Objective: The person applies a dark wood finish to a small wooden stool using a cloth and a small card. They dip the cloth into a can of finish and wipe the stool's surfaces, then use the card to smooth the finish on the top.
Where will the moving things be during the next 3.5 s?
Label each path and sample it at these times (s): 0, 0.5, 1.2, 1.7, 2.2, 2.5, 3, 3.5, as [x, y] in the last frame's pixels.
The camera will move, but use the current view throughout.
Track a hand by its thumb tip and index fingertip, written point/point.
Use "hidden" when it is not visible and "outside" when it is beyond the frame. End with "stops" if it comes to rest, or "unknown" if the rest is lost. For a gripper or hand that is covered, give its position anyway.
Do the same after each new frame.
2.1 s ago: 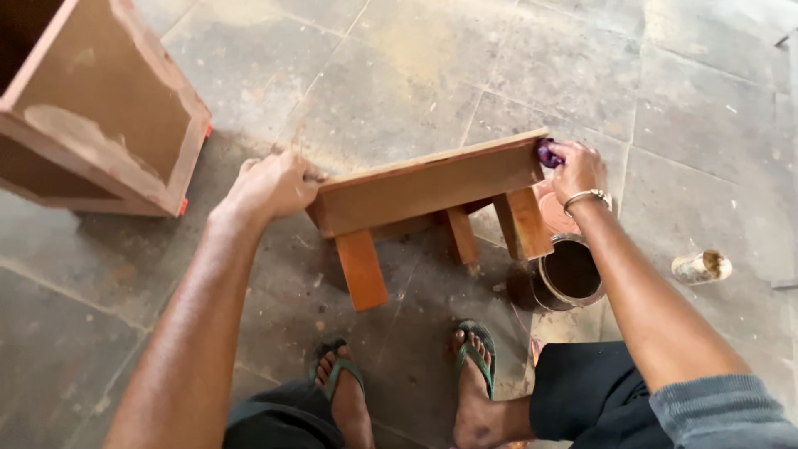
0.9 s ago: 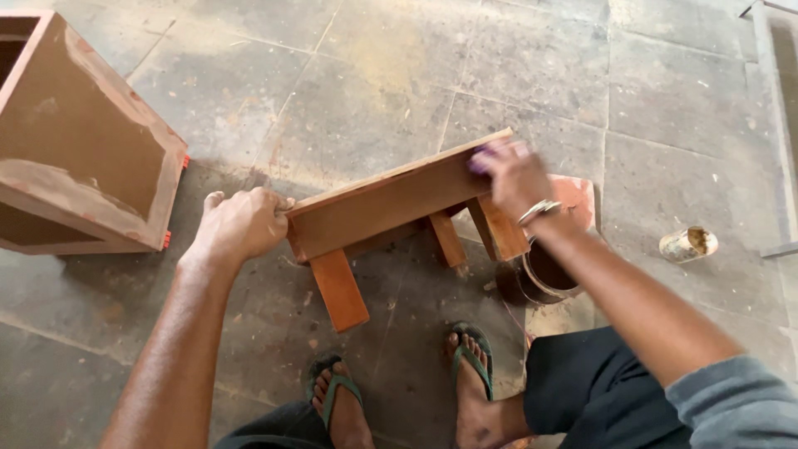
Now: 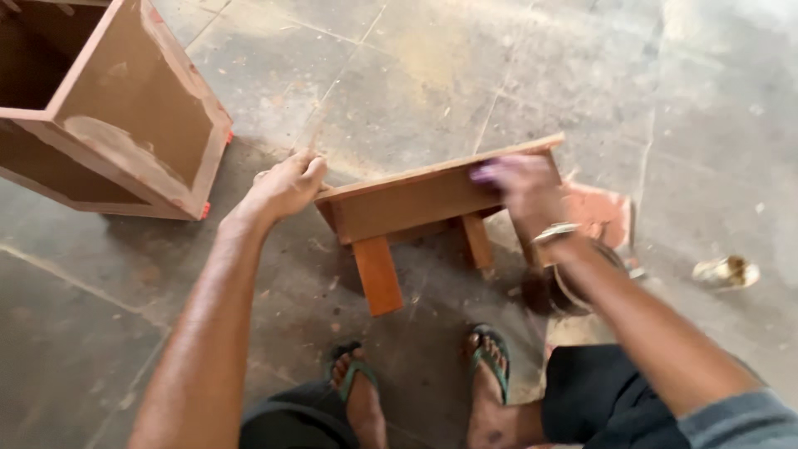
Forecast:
purple wiping cloth: [484, 173] [406, 177] [532, 155] [331, 223] [555, 186] [536, 246] [600, 281] [586, 296]
left hand: [319, 163]/[319, 164] [275, 135]/[292, 143] [298, 147]/[294, 162] [352, 157]/[343, 155] [373, 175]/[366, 171] [407, 178]/[405, 155] [439, 232]/[445, 161] [423, 224]/[443, 154]
right hand: [516, 179]/[489, 171] [420, 201]/[402, 179] [553, 158]/[525, 154] [341, 247]/[328, 228] [566, 200]/[556, 184] [560, 270]/[538, 242] [594, 271]/[589, 265] [590, 288]/[573, 274]

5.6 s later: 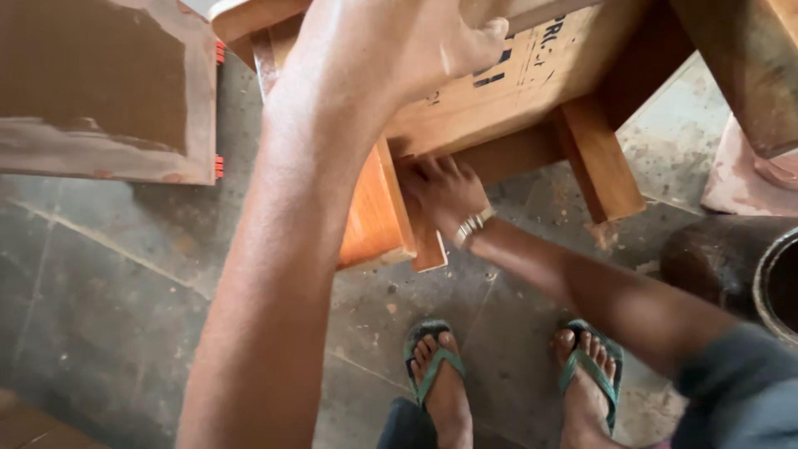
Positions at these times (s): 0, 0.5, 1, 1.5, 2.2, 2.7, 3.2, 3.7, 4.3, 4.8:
small wooden stool: hidden hidden hidden [523, 90] [533, 73] [523, 79] [528, 74] [506, 77] [523, 82] [509, 83]
purple wiping cloth: hidden [398, 165] [426, 183] [426, 191] [345, 126] [336, 131] [386, 189] [388, 166] [428, 174] [435, 187]
right hand: [414, 200]/[400, 181] [405, 209]/[392, 184] [432, 176]/[418, 150] [428, 190]/[421, 166] [328, 158]/[313, 118] [319, 200]/[314, 151] [384, 179]/[379, 182] [383, 182]/[381, 166] [437, 183]/[427, 158] [447, 195]/[436, 178]

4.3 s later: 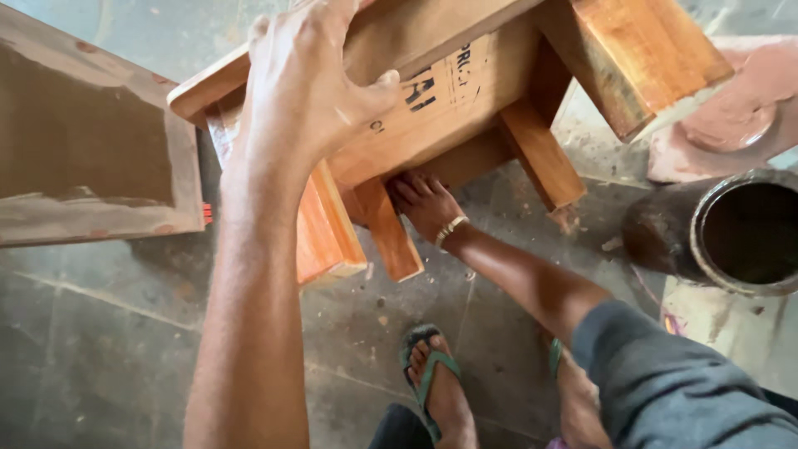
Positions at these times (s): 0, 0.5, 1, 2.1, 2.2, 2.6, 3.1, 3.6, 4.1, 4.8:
small wooden stool: [436, 100] [430, 102] [423, 103] [478, 207] [476, 214] [476, 214] [477, 203] [454, 165] [605, 142] [566, 192]
purple wiping cloth: [397, 190] [405, 201] [545, 190] hidden hidden [741, 233] outside [794, 263] outside [758, 208]
right hand: [405, 197]/[393, 176] [417, 207]/[406, 192] [552, 220]/[523, 192] [697, 217]/[690, 204] [676, 224]/[674, 213] [758, 204]/[723, 201] outside [796, 230]/[780, 203] outside [768, 220]/[734, 149]

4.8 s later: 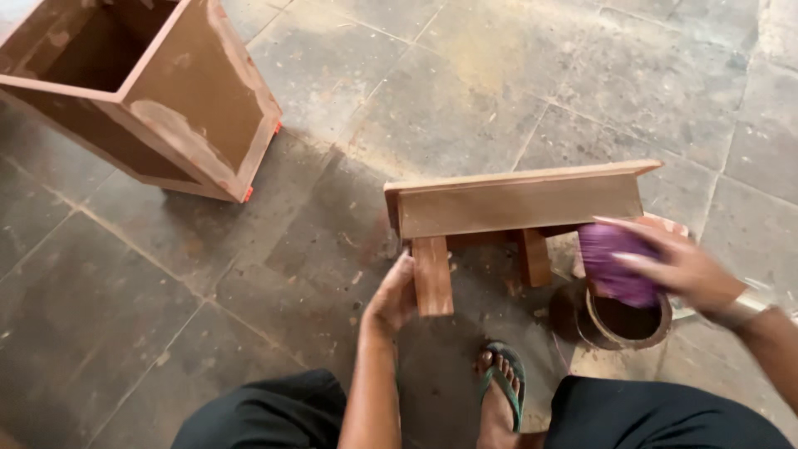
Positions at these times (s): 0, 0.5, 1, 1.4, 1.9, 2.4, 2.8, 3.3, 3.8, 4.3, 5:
purple wiping cloth: [617, 263] [457, 239] [461, 237] [556, 222] [631, 217] [643, 220] [606, 225] [618, 226] [615, 227] [555, 248] [487, 276]
left hand: [401, 257]/[424, 247] [378, 181]/[380, 169] [391, 175]/[400, 171] [406, 179]/[398, 166] [470, 190]/[461, 171] [469, 194]/[462, 171] [472, 195]/[464, 170] [473, 198]/[465, 170] [473, 200]/[465, 171] [474, 201]/[466, 170] [450, 200]/[466, 173]
right hand: [620, 268]/[608, 230] [456, 251]/[450, 234] [461, 250]/[459, 231] [554, 230]/[556, 210] [622, 224]/[631, 207] [633, 226]/[650, 210] [607, 232]/[619, 216] [623, 241]/[623, 215] [626, 255]/[613, 230] [554, 247]/[551, 236] [511, 302]/[489, 267]

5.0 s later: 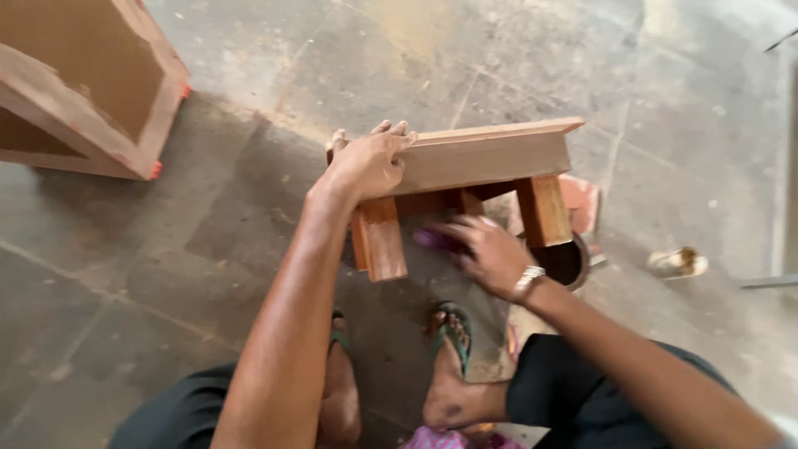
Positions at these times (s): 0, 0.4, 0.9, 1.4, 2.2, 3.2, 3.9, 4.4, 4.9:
small wooden stool: [461, 181] [460, 181] [464, 180] [469, 175] [484, 183] [478, 187] [472, 186] [477, 180] [466, 180]
purple wiping cloth: [436, 239] [385, 275] [410, 275] [384, 304] hidden [346, 253] [410, 250] [470, 247] [588, 273]
left hand: [395, 165]/[409, 137] [400, 170]/[400, 142] [392, 171]/[390, 144] [386, 163]/[387, 145] [384, 174]/[384, 147] [386, 165]/[386, 139] [384, 163]/[383, 139] [394, 146]/[392, 138] [386, 160]/[391, 142]
right hand: [460, 263]/[438, 231] [406, 283]/[374, 257] [412, 283]/[407, 252] [395, 305]/[394, 274] [353, 261]/[349, 253] [339, 213]/[332, 209] [337, 176]/[327, 172] [499, 236]/[490, 223] [590, 267]/[578, 245]

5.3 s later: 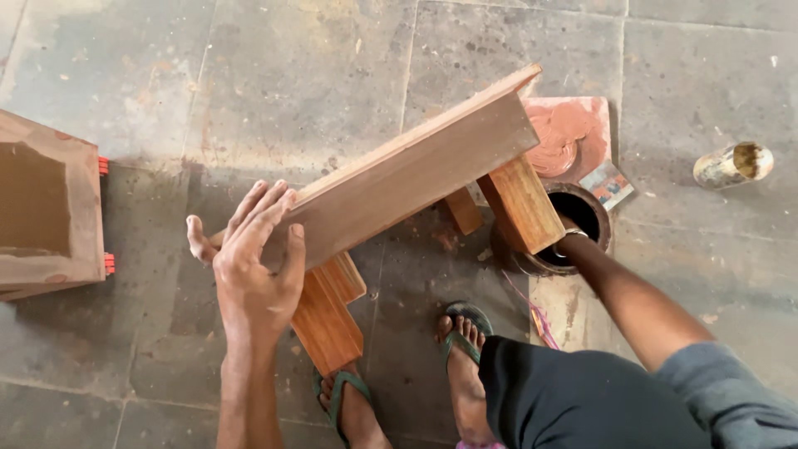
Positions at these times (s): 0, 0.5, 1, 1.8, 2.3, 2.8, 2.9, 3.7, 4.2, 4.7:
small wooden stool: [399, 206] [395, 229] [398, 224] [377, 242] [378, 247] [379, 251] [381, 249] [381, 241] stops
purple wiping cloth: [614, 243] [618, 252] [496, 144] [510, 106] [302, 220] [261, 252] [287, 245] [463, 132] [478, 108] [187, 279]
left hand: [296, 226]/[292, 195] [300, 208]/[295, 179] [302, 211]/[303, 170] [231, 239]/[255, 209] [212, 218]/[220, 200] [239, 214]/[233, 226] [246, 215]/[236, 228] [262, 221]/[271, 208] [213, 204]/[226, 176] [59, 226]/[74, 192]
right hand: [536, 226]/[524, 215] [626, 229]/[611, 222] [500, 121]/[491, 113] [517, 121]/[496, 101] [333, 219]/[307, 212] [290, 265]/[258, 255] [334, 250]/[304, 239] [493, 129]/[456, 123] [492, 78]/[474, 95] [196, 295]/[181, 261]

